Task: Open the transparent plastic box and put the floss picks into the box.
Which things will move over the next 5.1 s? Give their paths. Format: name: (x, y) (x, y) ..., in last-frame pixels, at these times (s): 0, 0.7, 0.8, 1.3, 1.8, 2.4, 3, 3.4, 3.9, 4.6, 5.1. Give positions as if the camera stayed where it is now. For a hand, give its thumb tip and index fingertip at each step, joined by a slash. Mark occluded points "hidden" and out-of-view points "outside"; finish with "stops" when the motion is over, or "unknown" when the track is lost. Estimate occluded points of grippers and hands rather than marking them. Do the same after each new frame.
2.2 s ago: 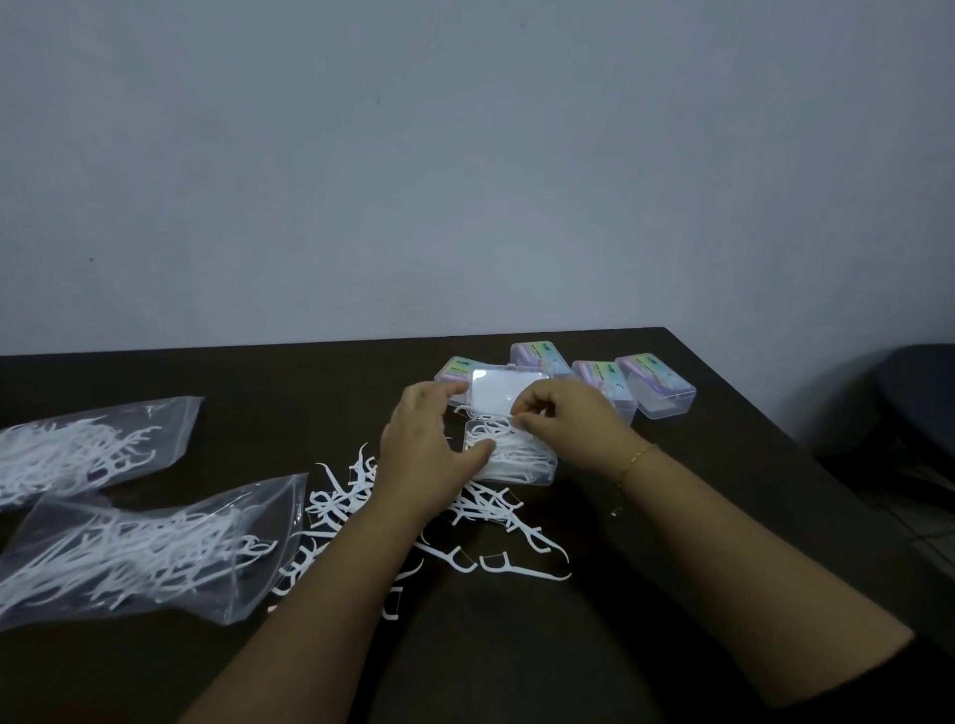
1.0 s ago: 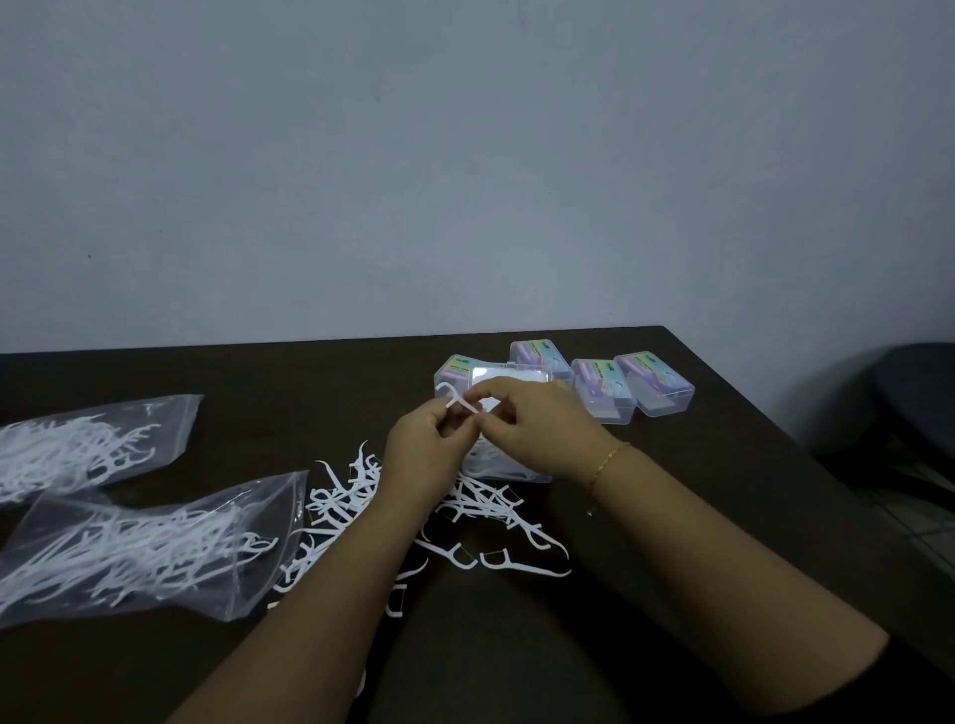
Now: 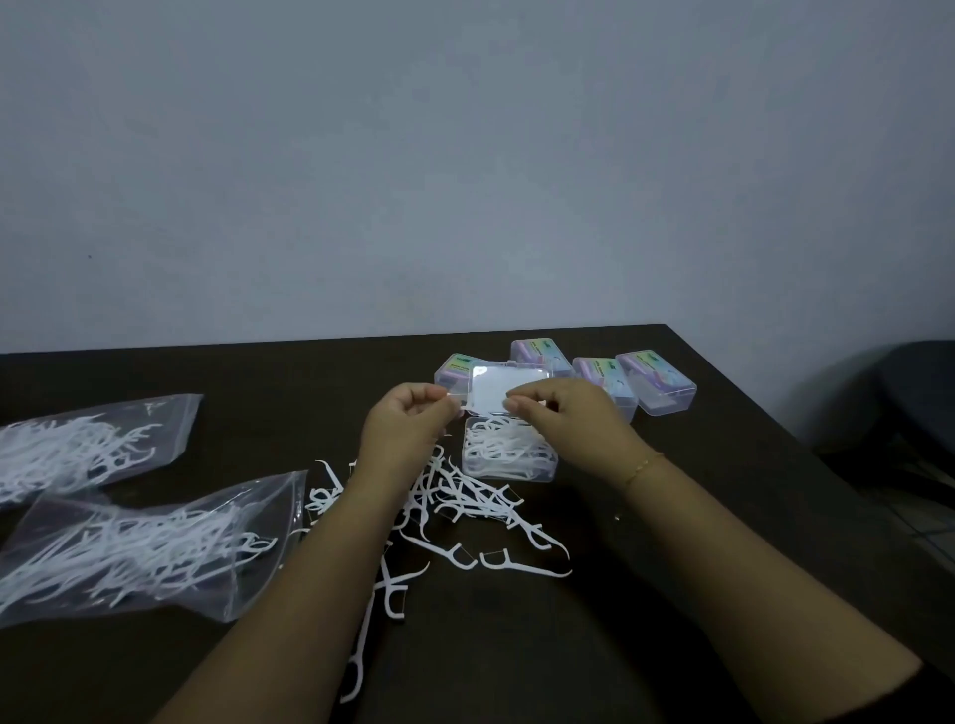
white floss pick: (480, 408) (512, 426) (511, 428) (506, 425) (511, 427) (510, 425) hidden hidden hidden hidden hidden
white floss pick: hidden hidden hidden hidden hidden hidden (446, 549) (440, 547) (451, 542) (468, 520) (490, 459)
white floss pick: hidden hidden hidden hidden hidden hidden hidden (515, 530) (522, 527) (536, 510) (543, 498)
left hand: (455, 396)/(451, 394) (535, 450)/(507, 428) (526, 447)/(509, 430) (486, 425)/(486, 414) (475, 421)/(480, 417) (481, 427)/(486, 419) (444, 487)/(457, 478) (408, 549)/(426, 515) (444, 540)/(450, 512) (444, 540)/(444, 533) (469, 471)/(476, 463)
right hand: (507, 397)/(503, 391) (538, 414)/(536, 413) (523, 433)/(531, 431) (525, 415)/(523, 412) (548, 416)/(539, 416) (539, 417)/(540, 424) (508, 562)/(520, 509) (534, 528)/(538, 536) (539, 538)/(548, 547) (552, 526)/(557, 539) (558, 512)/(559, 523)

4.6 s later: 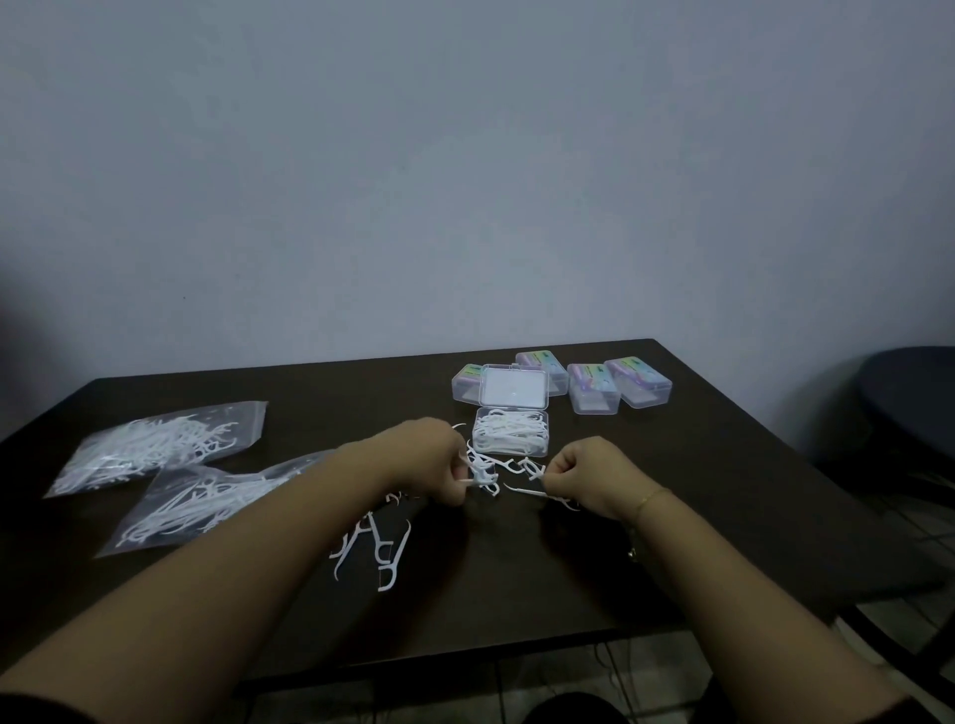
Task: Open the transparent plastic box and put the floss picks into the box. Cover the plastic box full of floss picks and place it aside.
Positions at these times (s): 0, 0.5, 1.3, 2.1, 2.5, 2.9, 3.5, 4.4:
white floss pick: (477, 481) (493, 432) (520, 415) hidden hidden hidden hidden hidden
white floss pick: (530, 470) (536, 462) (541, 457) (498, 415) hidden hidden hidden hidden
left hand: (459, 493)/(459, 488) (477, 438)/(482, 435) (503, 411)/(518, 399) (447, 404)/(456, 400) (452, 413)/(454, 445) (468, 410)/(474, 440) (507, 432)/(481, 395) (494, 430)/(477, 392)
right hand: (543, 482)/(547, 491) (548, 472)/(549, 482) (549, 467)/(548, 473) (501, 401)/(508, 405) (554, 379)/(546, 392) (546, 391)/(551, 378) (540, 379)/(529, 386) (532, 416)/(531, 401)

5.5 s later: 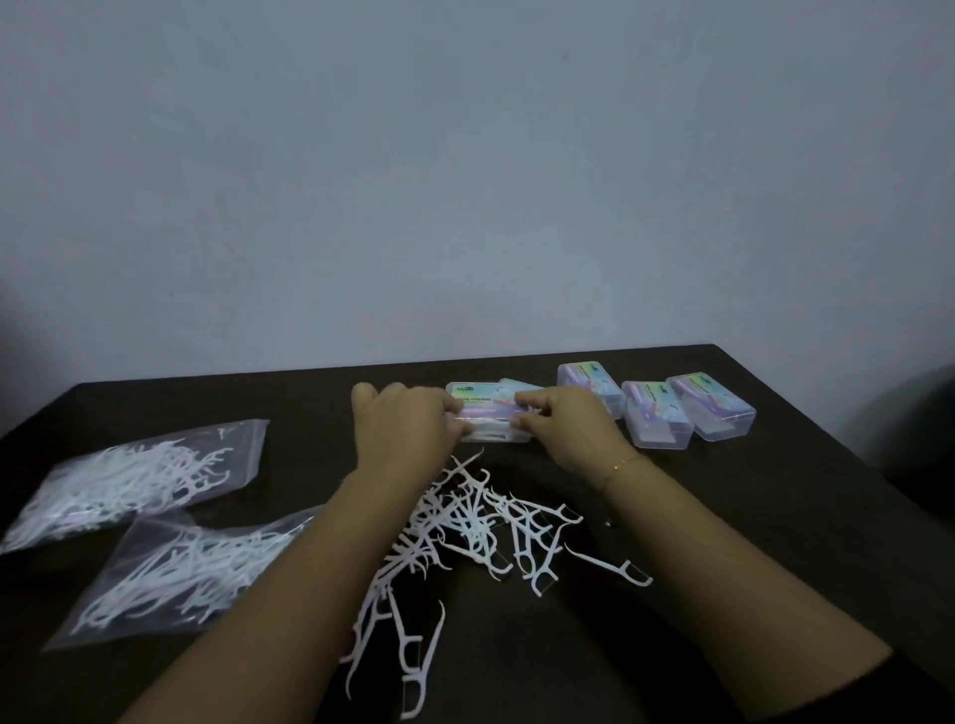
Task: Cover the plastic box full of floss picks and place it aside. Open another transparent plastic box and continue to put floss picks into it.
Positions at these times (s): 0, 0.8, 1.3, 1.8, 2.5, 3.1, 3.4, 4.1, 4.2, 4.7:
clear plastic box with pastel label: (489, 412) (439, 388) stops
clear plastic box with pastel label: (521, 388) (521, 388) (515, 405) (569, 485) (564, 470) (575, 468) (572, 445) stops
left hand: (470, 409)/(455, 389) (421, 395)/(410, 385) (470, 422)/(449, 397) (557, 478)/(542, 426) (562, 479)/(524, 388) (555, 478)/(499, 399) (551, 476)/(500, 397) (543, 466)/(502, 389) (532, 476)/(505, 414) (455, 643)/(363, 624)
right hand: (514, 417)/(511, 391) (463, 404)/(456, 383) (526, 425)/(537, 402) (561, 481)/(564, 454) (560, 489)/(554, 450) (558, 466)/(552, 426) (564, 385)/(557, 379) (574, 446)/(574, 420) (577, 505)/(578, 479) (592, 545)/(593, 545)

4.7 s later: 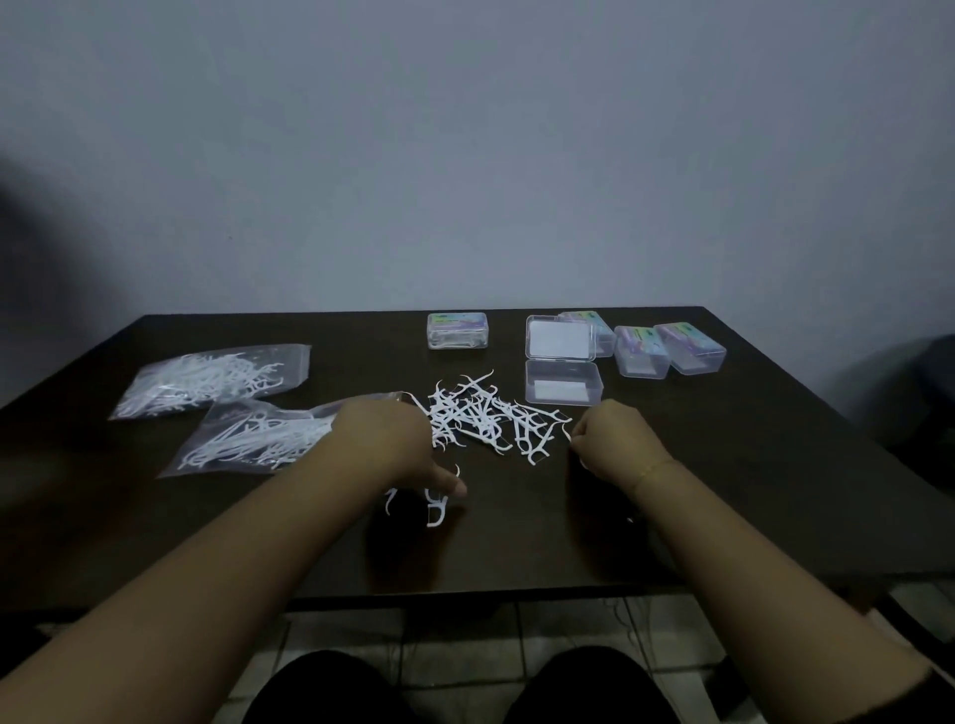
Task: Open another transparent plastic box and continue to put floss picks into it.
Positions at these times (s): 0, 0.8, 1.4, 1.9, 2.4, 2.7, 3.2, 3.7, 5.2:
small bunch of white floss picks: (437, 505) (477, 461) (481, 462) (510, 380) (519, 347) (525, 343) (577, 364) (561, 388) hidden
small bunch of white floss picks: hidden (534, 437) (551, 426) (575, 368) (557, 371) (557, 382) (557, 394) (557, 394) hidden
left hand: (468, 485)/(400, 463) (469, 465)/(453, 459) (467, 470)/(463, 470) (495, 392)/(490, 390) (509, 367)/(516, 363) (521, 360)/(528, 351) (560, 368)/(568, 360) (536, 373)/(537, 365) (490, 427)/(489, 417)
right hand: (578, 441)/(579, 446) (534, 444)/(557, 431) (553, 434)/(561, 437) (593, 374)/(603, 383) (581, 368)/(570, 343) (576, 370)/(560, 365) (606, 355)/(594, 346) (593, 373)/(592, 367) (520, 414)/(543, 418)

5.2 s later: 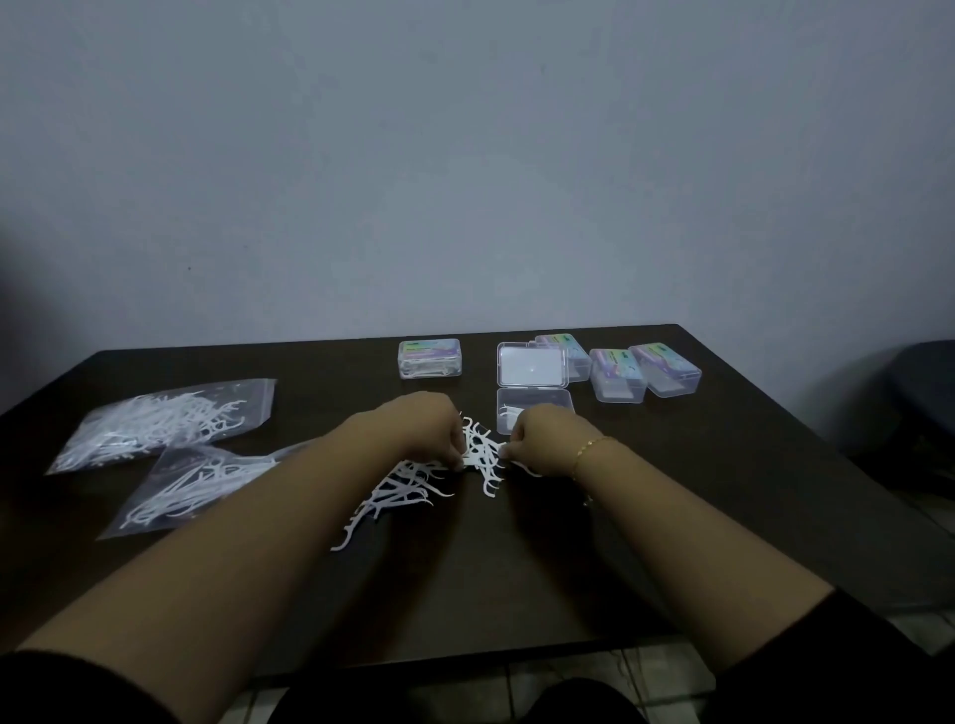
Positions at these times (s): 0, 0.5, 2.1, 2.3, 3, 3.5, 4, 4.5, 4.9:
white floss picks: hidden (449, 447) (469, 381) (472, 380) (560, 381) (540, 404) hidden hidden hidden
white floss picks: (504, 452) (500, 453) hidden (525, 415) hidden hidden hidden hidden hidden
small bunch of white floss picks: hidden hidden (515, 470) (515, 470) (515, 470) (515, 470) (515, 470) (493, 456) (501, 460)
left hand: (462, 464)/(462, 452) (447, 463)/(428, 450) (445, 398)/(460, 384) (453, 396)/(465, 381) (539, 376)/(547, 364) (537, 378)/(541, 356) (508, 403)/(506, 412) (462, 458)/(450, 431) (450, 449)/(441, 437)
right hand: (494, 448)/(519, 449) (512, 456)/(516, 445) unknown

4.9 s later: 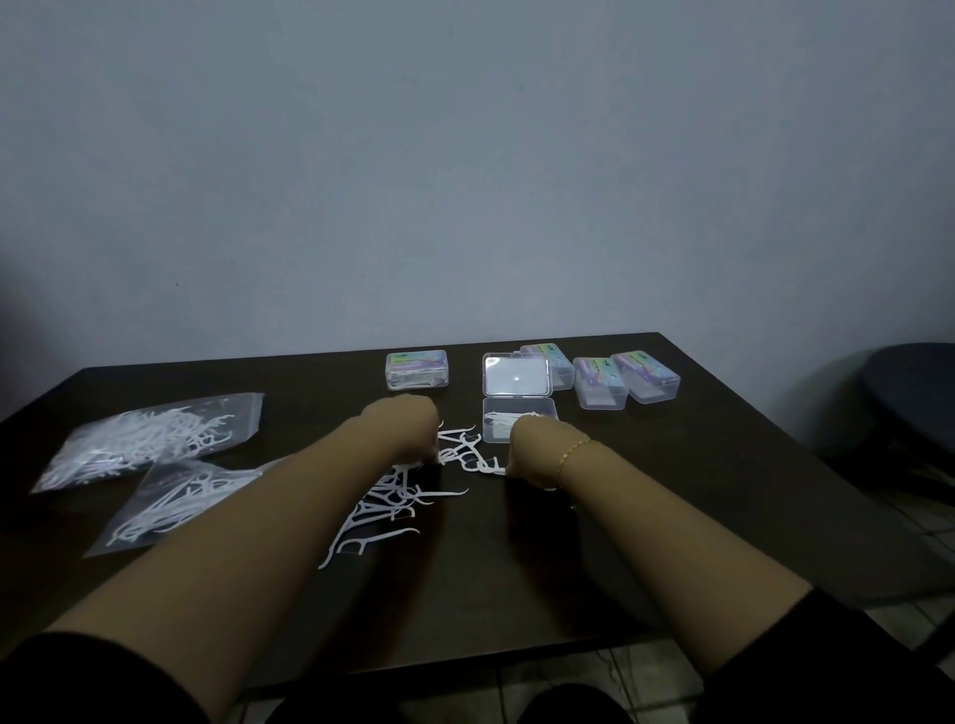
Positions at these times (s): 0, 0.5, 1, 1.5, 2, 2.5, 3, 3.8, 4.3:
small bunch of white floss picks: (449, 437) (449, 436) (463, 423) (453, 419) (437, 405) (446, 384) (473, 360) (501, 384) (527, 413)
small bunch of white floss picks: (488, 467) (501, 477) (502, 460) (518, 462) (523, 407) (505, 418) (515, 419) (515, 419) hidden
left hand: (437, 458)/(429, 447) (435, 466)/(414, 461) (451, 439)/(444, 440) (439, 418)/(440, 411) (422, 410)/(418, 405) (434, 396)/(431, 409) (471, 369)/(477, 373) (483, 384)/(484, 372) (514, 392)/(524, 386)
right hand: (508, 466)/(519, 442) (514, 485)/(528, 465) (516, 471)/(527, 464) (535, 461)/(526, 455) (541, 406)/(531, 379) (522, 401)/(516, 387) (485, 392)/(484, 393) (541, 392)/(541, 397) (549, 377)/(547, 382)

